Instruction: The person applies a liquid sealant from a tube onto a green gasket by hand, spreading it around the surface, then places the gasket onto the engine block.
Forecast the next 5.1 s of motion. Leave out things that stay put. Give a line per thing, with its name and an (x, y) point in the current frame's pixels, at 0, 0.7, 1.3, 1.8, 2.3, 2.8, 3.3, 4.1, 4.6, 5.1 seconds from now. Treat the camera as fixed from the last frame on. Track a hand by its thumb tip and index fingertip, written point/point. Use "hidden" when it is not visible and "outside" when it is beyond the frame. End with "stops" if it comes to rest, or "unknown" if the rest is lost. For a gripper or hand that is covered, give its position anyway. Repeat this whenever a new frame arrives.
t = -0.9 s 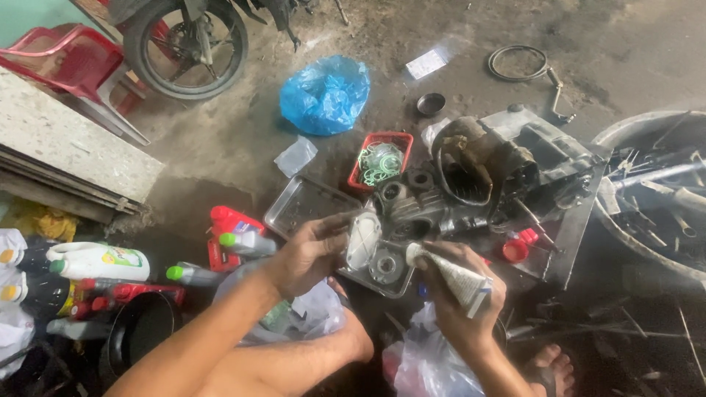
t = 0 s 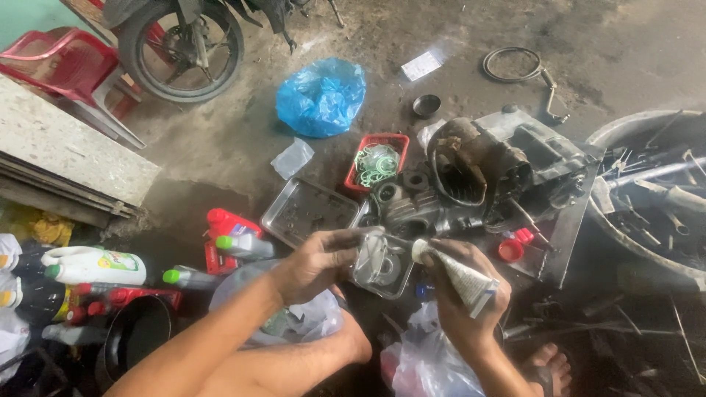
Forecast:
small silver metal engine cover: (370, 256) (376, 260) (372, 252) (362, 242) (355, 231) (358, 232) (368, 241) (364, 260) (361, 274) (367, 260)
white sealant tube: (460, 277) (460, 286) (462, 274) (452, 276) (438, 286) (433, 298) (443, 299) (466, 284) (387, 298) (371, 327)
left hand: (360, 254)/(382, 232) (368, 256)/(390, 236) (360, 250)/(379, 234) (349, 240)/(366, 222) (340, 231)/(357, 211) (345, 233)/(360, 213) (356, 241)/(370, 223) (348, 249)/(380, 246) (353, 260)/(385, 254) (349, 252)/(371, 262)
right hand: (426, 259)/(436, 244) (425, 265)/(433, 252) (427, 256)/(435, 244) (421, 259)/(426, 246) (406, 269)/(412, 255) (395, 281)/(403, 267) (400, 278)/(410, 266) (442, 260)/(430, 242) (405, 292)/(380, 246) (374, 304)/(347, 280)

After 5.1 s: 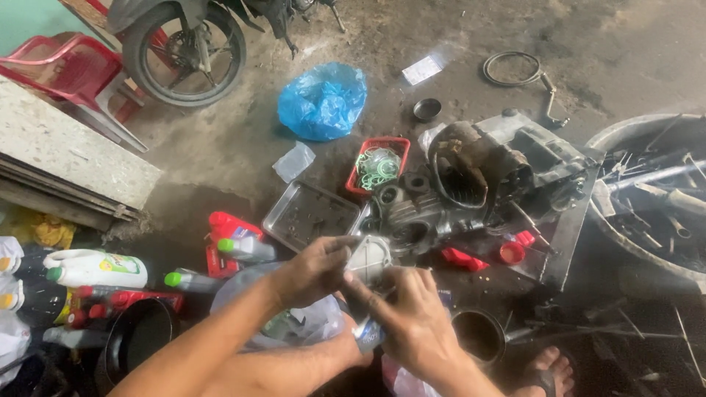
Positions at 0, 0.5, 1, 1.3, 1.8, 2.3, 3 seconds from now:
small silver metal engine cover: (368, 260) (366, 272) (362, 266) (358, 257) (353, 247) (348, 239) (355, 239)
white sealant tube: (373, 328) (385, 301) (391, 294) (388, 292) (387, 303) (371, 318) (363, 339)
left hand: (351, 252)/(372, 263) (359, 260)/(389, 256) (350, 255)/(377, 245) (345, 249)/(372, 237) (333, 238)/(364, 228) (334, 236)/(356, 210) (344, 249)/(355, 206)
right hand: (375, 305)/(348, 281) (403, 284)/(379, 252) (413, 271)/(389, 245) (411, 277)/(387, 243) (409, 284)/(387, 252) (382, 295)/(369, 264) (334, 348)/(363, 278)

